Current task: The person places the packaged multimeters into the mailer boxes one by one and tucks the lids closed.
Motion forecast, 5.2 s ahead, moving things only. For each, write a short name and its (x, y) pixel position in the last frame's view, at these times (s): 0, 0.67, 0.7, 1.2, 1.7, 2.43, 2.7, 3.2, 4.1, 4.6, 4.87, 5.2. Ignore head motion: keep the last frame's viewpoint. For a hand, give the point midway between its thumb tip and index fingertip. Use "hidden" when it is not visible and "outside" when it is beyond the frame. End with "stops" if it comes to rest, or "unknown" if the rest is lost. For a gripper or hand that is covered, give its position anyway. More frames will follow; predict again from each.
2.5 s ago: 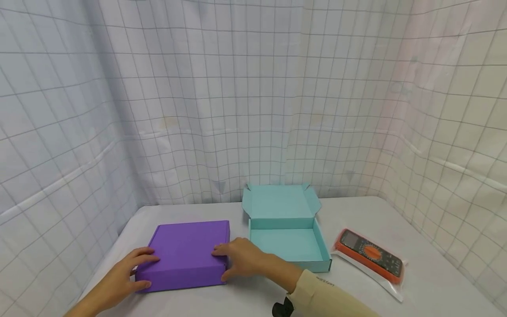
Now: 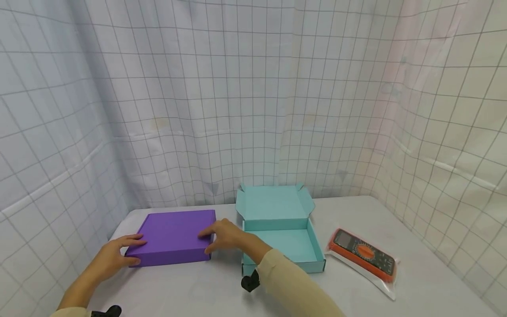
left hand: (136, 252) (137, 242) (138, 241) (150, 232) (166, 226) (186, 226) (192, 227) (202, 228) (225, 231) (233, 236) (236, 242) (237, 245)
right hand: (194, 244) (193, 237) (194, 236) (204, 228) (217, 221) (237, 222) (243, 222) (253, 222) (272, 220) (284, 219) (293, 219) (304, 218)

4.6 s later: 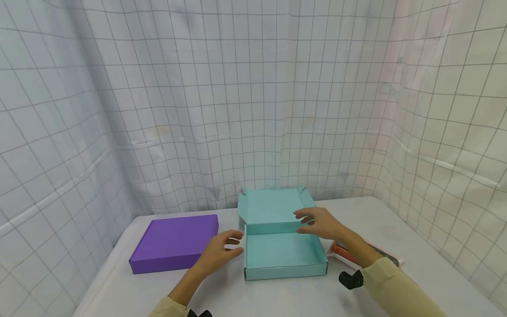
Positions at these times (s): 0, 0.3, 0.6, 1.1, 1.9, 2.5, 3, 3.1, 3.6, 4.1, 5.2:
bagged orange multimeter: (363, 255) (363, 255) (363, 255) (363, 255) (366, 257) (366, 257) (367, 255) (367, 254) (366, 246) (358, 237) (318, 234)
left hand: (235, 241) (239, 247) (240, 250) stops
right hand: (286, 222) (295, 222) (306, 220) (322, 225) (345, 244) (345, 248) (347, 246) (347, 245) (346, 239) (337, 231) (298, 229)

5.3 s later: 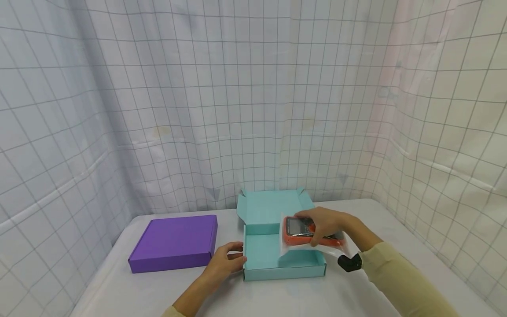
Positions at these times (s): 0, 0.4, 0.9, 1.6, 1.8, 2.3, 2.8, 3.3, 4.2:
bagged orange multimeter: (312, 234) (300, 236) (289, 238) (282, 244) stops
left hand: (238, 251) (237, 251) (237, 251) (237, 251) (238, 251) (237, 251) (237, 248) (229, 229) (230, 213)
right hand: (293, 230) (282, 232) (270, 235) (264, 241) (264, 243) (263, 246) (263, 242) (272, 225) (300, 198)

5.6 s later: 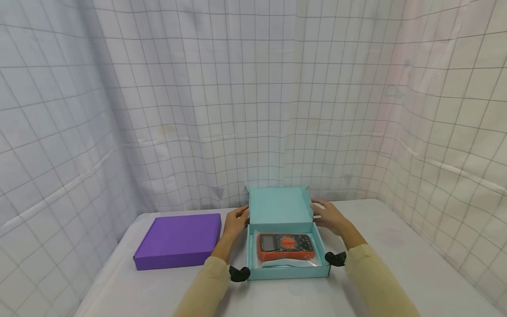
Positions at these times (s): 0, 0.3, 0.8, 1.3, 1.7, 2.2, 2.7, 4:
left hand: (240, 208) (241, 208) (242, 207) (243, 210) (243, 210) (242, 211) (242, 212) (244, 224)
right hand: (303, 203) (302, 203) (303, 204) (304, 206) (303, 207) (304, 208) (303, 210) (304, 223)

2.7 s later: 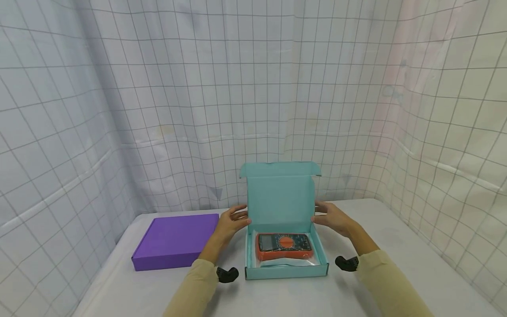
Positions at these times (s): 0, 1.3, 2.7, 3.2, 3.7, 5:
teal mailer box: (284, 223) (286, 229) (287, 232) (287, 244) (287, 249) (286, 249)
left hand: (241, 212) (243, 224) (236, 218) (236, 221) (238, 228) (239, 237)
right hand: (302, 209) (302, 222) (313, 218) (316, 219) (315, 230) (316, 235)

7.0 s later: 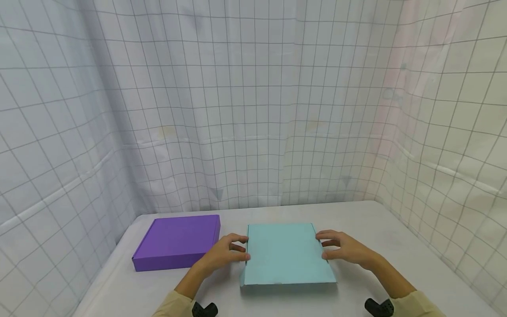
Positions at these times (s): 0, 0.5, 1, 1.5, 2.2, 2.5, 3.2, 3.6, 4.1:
left hand: (241, 246) (242, 249) (242, 248) (238, 251) (235, 278) (238, 280) (238, 281) (238, 281) (235, 273)
right hand: (311, 244) (309, 245) (303, 246) (284, 258) (284, 258) unknown

